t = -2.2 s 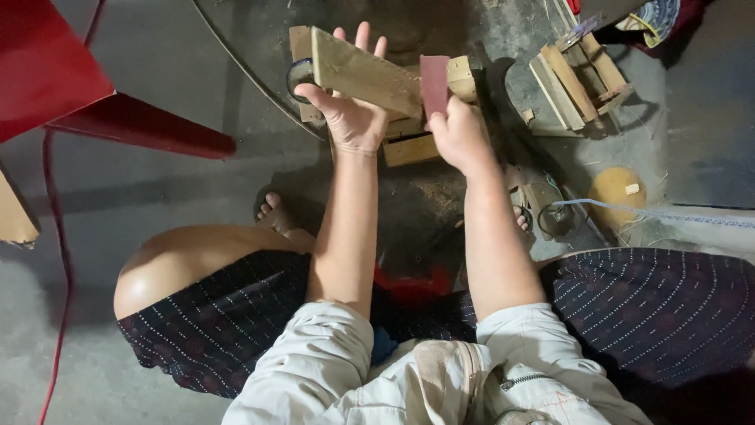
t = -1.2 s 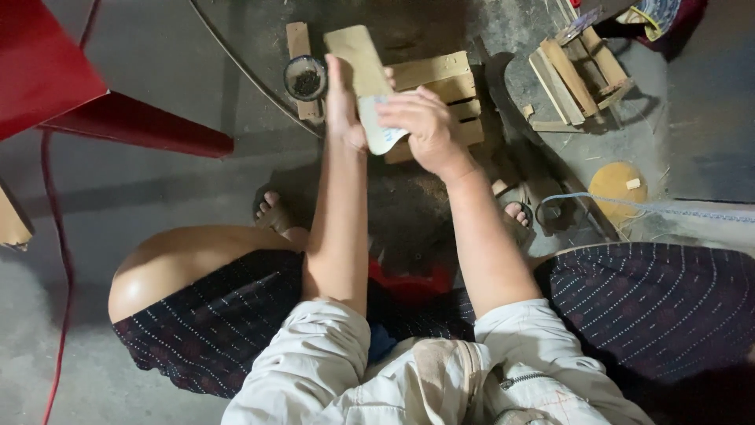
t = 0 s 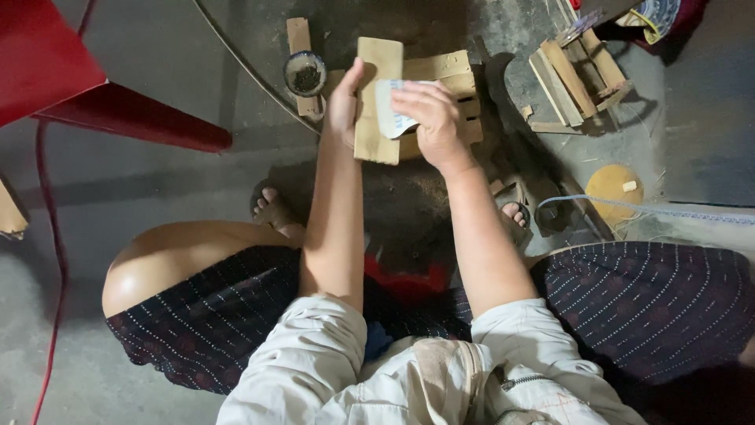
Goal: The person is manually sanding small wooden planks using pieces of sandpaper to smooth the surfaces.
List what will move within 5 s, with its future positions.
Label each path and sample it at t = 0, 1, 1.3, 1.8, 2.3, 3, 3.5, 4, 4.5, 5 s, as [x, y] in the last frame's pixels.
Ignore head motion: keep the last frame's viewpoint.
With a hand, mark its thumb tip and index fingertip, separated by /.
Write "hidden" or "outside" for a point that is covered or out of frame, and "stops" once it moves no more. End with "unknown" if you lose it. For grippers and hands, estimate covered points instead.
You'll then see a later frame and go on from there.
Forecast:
small light wooden plank: [377, 100] [365, 97] [400, 112] [390, 104] [362, 97] [368, 81] [399, 103] [397, 101] [388, 105] [397, 105]
maroon sandpaper with white backing: [399, 109] [390, 128] [445, 64] [389, 94] [404, 101] [394, 108] [404, 111] [401, 91] [411, 65] [394, 89]
left hand: [361, 60]/[381, 62] [346, 59]/[358, 65] [393, 64]/[411, 81] [372, 59]/[388, 73] [335, 54]/[382, 71] [332, 59]/[369, 36] [381, 55]/[394, 64] [378, 54]/[398, 65] [360, 56]/[399, 64] [373, 87]/[397, 76]
right hand: [400, 106]/[390, 105] [388, 118]/[366, 114] [463, 92]/[457, 58] [398, 103]/[384, 90] [436, 129]/[404, 98] [424, 114]/[393, 109] [411, 99]/[396, 89] [420, 103]/[402, 88] [438, 97]/[417, 67] [407, 103]/[387, 85]

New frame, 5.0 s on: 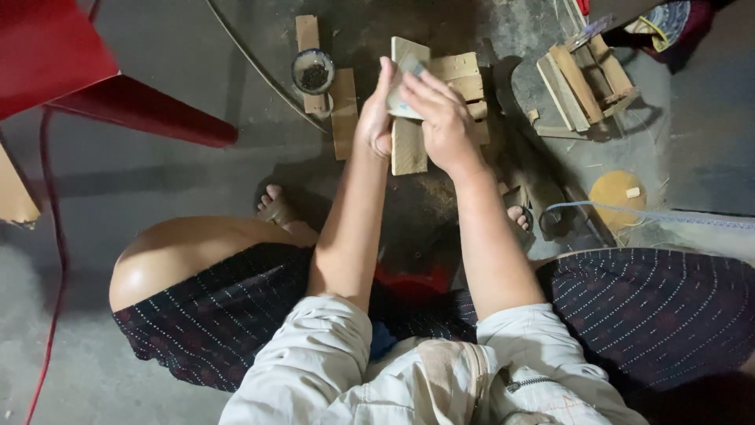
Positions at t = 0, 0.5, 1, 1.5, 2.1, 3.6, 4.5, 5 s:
small light wooden plank: [409, 106] [382, 92] [414, 104] [393, 97] [405, 97] [384, 119] [374, 120] [361, 115]
maroon sandpaper with white backing: [407, 90] [405, 153] [434, 64] [419, 86] [410, 77] [413, 90] [402, 97] [366, 116]
left hand: [386, 88]/[409, 77] [353, 52]/[390, 53] [395, 61]/[420, 61] [360, 54]/[396, 42] [358, 41]/[361, 40] [369, 52]/[417, 53] [358, 61]/[403, 59] [343, 61]/[387, 56]
right hand: [419, 104]/[400, 86] [441, 151]/[401, 147] [425, 98]/[409, 77] [430, 118]/[405, 96] [408, 110]/[412, 85] [401, 116]/[390, 98] [395, 123]/[386, 105] [382, 142]/[363, 129]

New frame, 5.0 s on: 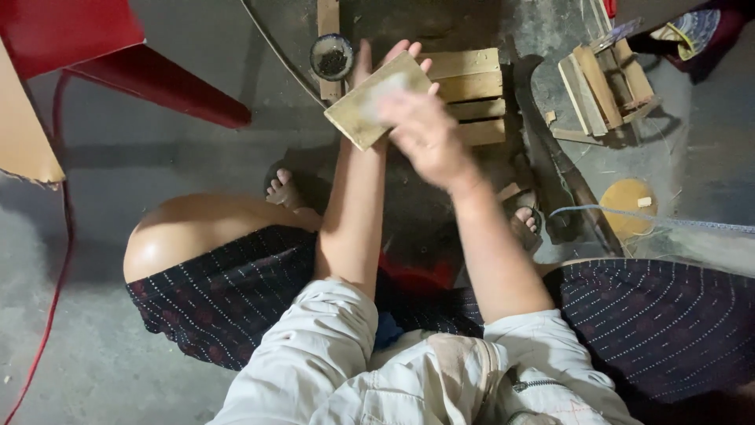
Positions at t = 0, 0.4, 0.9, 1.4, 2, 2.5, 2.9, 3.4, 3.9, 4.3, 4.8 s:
small light wooden plank: [379, 100] [417, 72] [385, 85] [390, 89] [399, 103] [401, 109] [404, 96] [406, 86] [394, 99] [391, 103] [387, 92]
maroon sandpaper with white backing: [387, 99] [408, 87] [367, 112] [359, 112] [376, 100] [397, 83] [346, 124] [355, 106] [361, 113] [400, 114] [442, 116]
left hand: [365, 42]/[410, 41] [381, 35]/[411, 38] [380, 34]/[406, 12] [396, 47]/[414, 38] [417, 52]/[438, 47] [412, 55]/[446, 52] [379, 68]/[428, 62] [371, 41]/[442, 28] [364, 39]/[418, 28] [368, 34]/[424, 25] [351, 31]/[368, 23]
right hand: [400, 127]/[383, 112] [420, 109]/[410, 93] [370, 140]/[358, 128] [372, 135]/[358, 127] [391, 122]/[374, 110] [406, 109]/[392, 94] [361, 149]/[347, 139] [367, 136]/[353, 122] [376, 138]/[362, 130] [473, 75]/[465, 56] [446, 92]/[444, 99]

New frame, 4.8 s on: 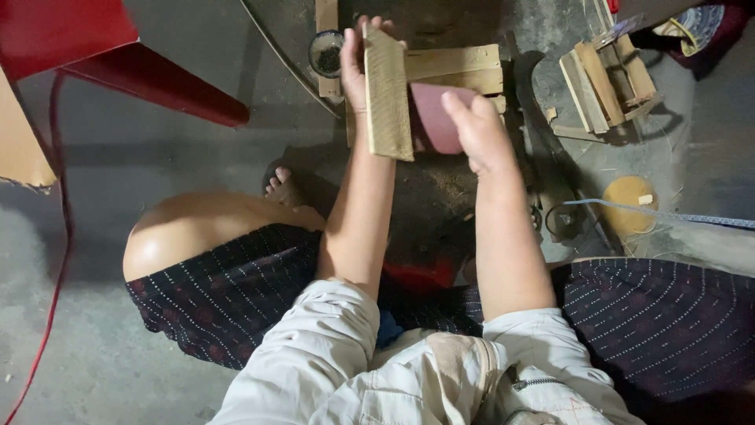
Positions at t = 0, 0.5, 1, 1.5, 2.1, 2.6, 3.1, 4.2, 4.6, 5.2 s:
small light wooden plank: [387, 93] [413, 102] [443, 92] [441, 105] [429, 108] [402, 100] [399, 103] [398, 92] [397, 96] [383, 96]
maroon sandpaper with white backing: [442, 117] [454, 117] [500, 90] [516, 71] [498, 52] [381, 91] [396, 83] [369, 115] [354, 119] [357, 126]
left hand: [350, 31]/[367, 24] [345, 34]/[376, 37] [363, 44]/[429, 20] [425, 57]/[456, 50] [395, 54]/[472, 45] [379, 70]/[441, 62] [386, 52]/[432, 50] [385, 61]/[420, 42] [393, 57]/[418, 43] [371, 59]/[396, 40]
right hand: [447, 93]/[445, 100] [427, 114]/[433, 97] [504, 70]/[495, 86] [555, 65]/[545, 65] [507, 70]/[500, 56] [391, 117]/[370, 103] [410, 108]/[390, 98] [391, 127]/[368, 122] [379, 126]/[361, 124] [380, 129]/[359, 128]

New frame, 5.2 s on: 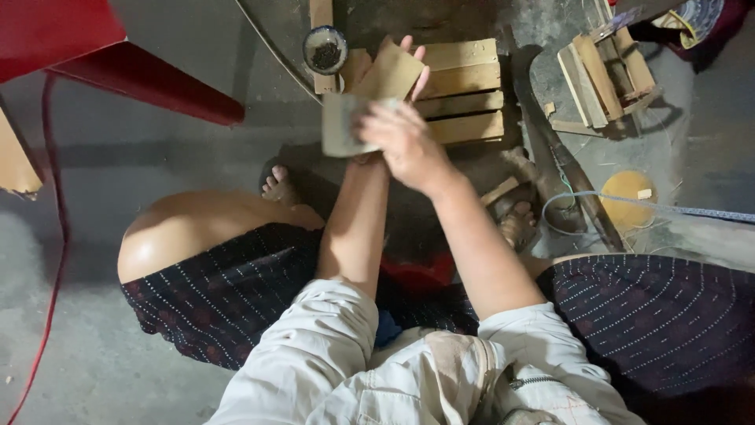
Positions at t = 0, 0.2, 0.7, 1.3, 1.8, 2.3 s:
small light wooden plank: [380, 94] [379, 102] [381, 104] [406, 109] stops
maroon sandpaper with white backing: [354, 125] [427, 71] [449, 72] [471, 127] [468, 126] [476, 121]
left hand: [368, 57]/[393, 38] [374, 52]/[402, 33] [372, 53]/[409, 42] [418, 56]/[443, 35] [402, 60]/[417, 56] [398, 91]/[398, 89]
right hand: [377, 128]/[356, 128] [432, 93]/[415, 81] [465, 93]/[448, 79] [484, 126]/[492, 110] [481, 130]/[515, 113] [487, 133]/[504, 121]

